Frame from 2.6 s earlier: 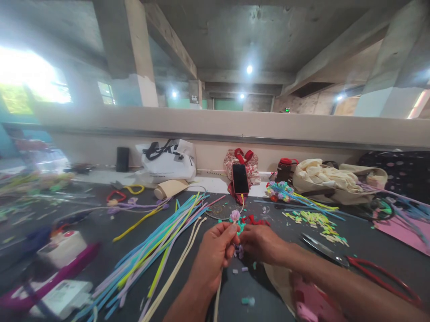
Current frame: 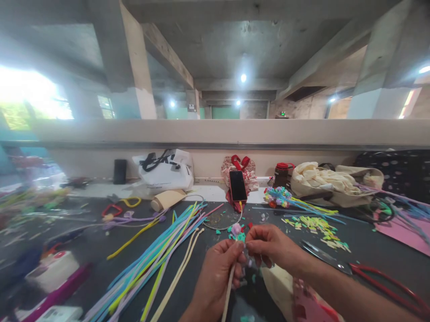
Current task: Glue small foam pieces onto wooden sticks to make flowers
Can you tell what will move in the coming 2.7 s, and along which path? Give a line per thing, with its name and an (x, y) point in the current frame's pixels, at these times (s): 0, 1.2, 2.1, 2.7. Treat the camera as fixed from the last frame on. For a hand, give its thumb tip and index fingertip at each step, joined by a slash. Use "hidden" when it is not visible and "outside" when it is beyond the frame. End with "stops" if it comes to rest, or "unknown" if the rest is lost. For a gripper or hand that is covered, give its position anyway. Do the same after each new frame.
cream stick with lilac flower head: (232, 259) (237, 266) (246, 272) (244, 273)
small lilac foam piece: (245, 246) (266, 252) (258, 258) (258, 257)
left hand: (243, 241)/(242, 255) (243, 246)/(249, 254) (254, 254)/(255, 263) (257, 254)/(258, 272)
right hand: (245, 246)/(248, 252) (269, 256)/(271, 260) (262, 257)/(264, 264) (291, 263)/(292, 273)

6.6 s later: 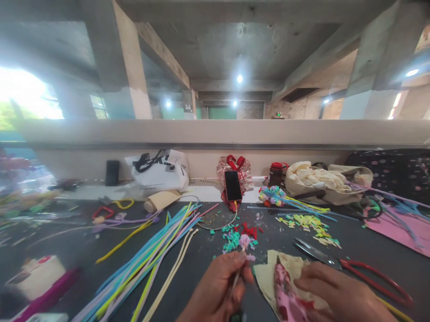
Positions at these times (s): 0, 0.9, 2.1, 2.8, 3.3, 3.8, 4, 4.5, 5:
cream stick with lilac flower head: (239, 268) (243, 273) (247, 281) (258, 281) (257, 280) (258, 279) (256, 268) (254, 260) (254, 260)
left hand: (245, 253)/(250, 276) (249, 257)/(254, 274) (260, 274)/(262, 289) (260, 290)/(264, 309) (261, 289)/(261, 311) (262, 289)/(267, 304) (261, 270)/(262, 285) (258, 260)/(256, 274) (260, 260)/(256, 274)
right hand: (302, 296)/(292, 291) (266, 255)/(266, 265) (267, 260)/(267, 267) (269, 276)/(268, 278) (271, 271)/(270, 280) (270, 273)/(269, 282) (280, 261)/(266, 259) (266, 262)/(265, 267) (263, 262)/(263, 270)

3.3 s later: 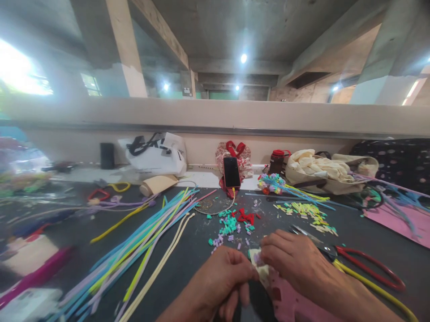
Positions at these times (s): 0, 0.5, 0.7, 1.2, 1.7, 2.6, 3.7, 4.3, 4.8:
cream stick with lilac flower head: (253, 267) (254, 265) (252, 255) (250, 247) (251, 247) (252, 250) (259, 261) stops
left hand: (256, 275)/(255, 296) (257, 275)/(262, 290) (257, 258)/(258, 271) (255, 247)/(252, 260) (256, 248)/(252, 261) (256, 255)/(258, 266) (262, 261)/(260, 281) stops
right hand: (267, 258)/(266, 267) (266, 260)/(265, 268) (278, 249)/(263, 247) (263, 249)/(261, 254) (260, 249)/(259, 257) (260, 250)/(262, 261) (264, 251)/(252, 250) (261, 251)/(252, 252) (261, 253)/(253, 252)

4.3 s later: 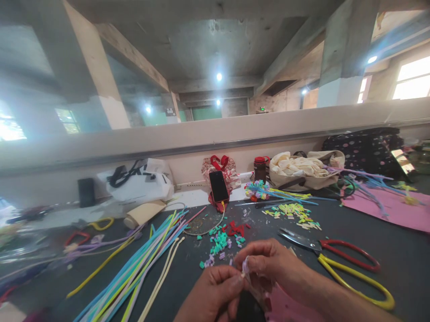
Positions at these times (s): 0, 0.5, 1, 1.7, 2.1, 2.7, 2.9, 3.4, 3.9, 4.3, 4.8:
cream stick with lilac flower head: (243, 275) (242, 274) (237, 266) (232, 267) (238, 269) (240, 270) (240, 271) (238, 268) (208, 267) (208, 267) (212, 268)
left hand: (246, 274)/(247, 294) (245, 273)/(247, 292) (238, 266)/(242, 282) (238, 272)/(234, 280) (244, 276)/(237, 283) (244, 275)/(239, 284) (245, 277)/(240, 287) (243, 270)/(238, 282) (214, 253)/(218, 258) (214, 249)/(218, 258) (215, 253)/(217, 267)
right hand: (245, 262)/(238, 266) (244, 265)/(239, 265) (258, 228)/(245, 243) (248, 253)/(240, 263) (245, 282)/(237, 255) (247, 276)/(237, 260) (251, 278)/(237, 258) (250, 273)/(238, 249) (251, 247)/(254, 257) (255, 251)/(249, 256) (259, 256)/(261, 269)

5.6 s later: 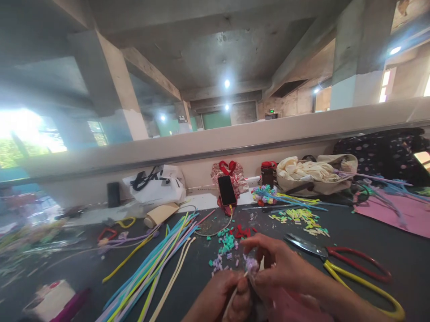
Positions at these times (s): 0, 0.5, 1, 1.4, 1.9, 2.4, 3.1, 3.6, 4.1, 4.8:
cream stick with lilac flower head: (242, 280) (244, 284) (247, 282) (251, 284) (251, 284) (245, 281) (240, 284) (211, 280) (219, 285) (201, 278)
left hand: (251, 280)/(244, 294) (255, 285)/(247, 298) (249, 269)/(255, 287) (258, 291)/(249, 295) (258, 298)/(249, 294) (253, 278)/(245, 288) (245, 267)/(240, 280) (220, 251)/(213, 255) (229, 257)/(224, 265) (209, 244)/(205, 247)
right hand: (260, 281)/(242, 250) (258, 280)/(246, 271) (255, 279)/(248, 270) (259, 293)/(249, 277) (259, 287)/(248, 281) (257, 270)/(246, 257) (254, 256)/(247, 255) (261, 260)/(256, 262) (253, 270)/(244, 269) (263, 247)/(263, 255)

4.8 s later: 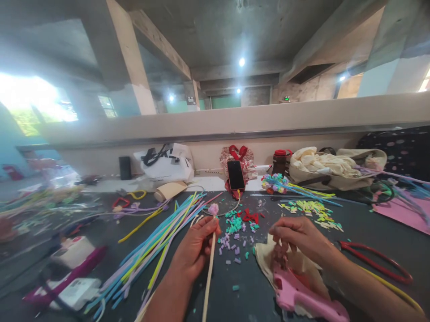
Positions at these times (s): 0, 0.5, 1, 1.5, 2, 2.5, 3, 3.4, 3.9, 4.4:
cream stick with lilac flower head: (212, 252) (208, 255) (209, 253) (211, 246) (220, 246) (228, 251) (235, 254) (225, 256) (225, 254) (226, 252)
small lilac foam piece: hidden hidden hidden hidden (249, 238) (247, 234) (240, 238) (234, 235) stops
left hand: (221, 222)/(216, 225) (220, 220)/(215, 226) (221, 223)/(217, 228) (221, 224)/(217, 226) (229, 228)/(226, 238) (238, 235)/(232, 245) (243, 238)/(240, 250) (238, 234)/(231, 241) stops
right hand: (276, 232)/(275, 240) (270, 233)/(269, 239) (238, 244)/(235, 247) (244, 237)/(239, 242) (253, 235)/(251, 241) (250, 236)/(248, 237) (245, 239)/(244, 244) (249, 233)/(247, 239) (245, 241)/(241, 243) (254, 231)/(248, 232)

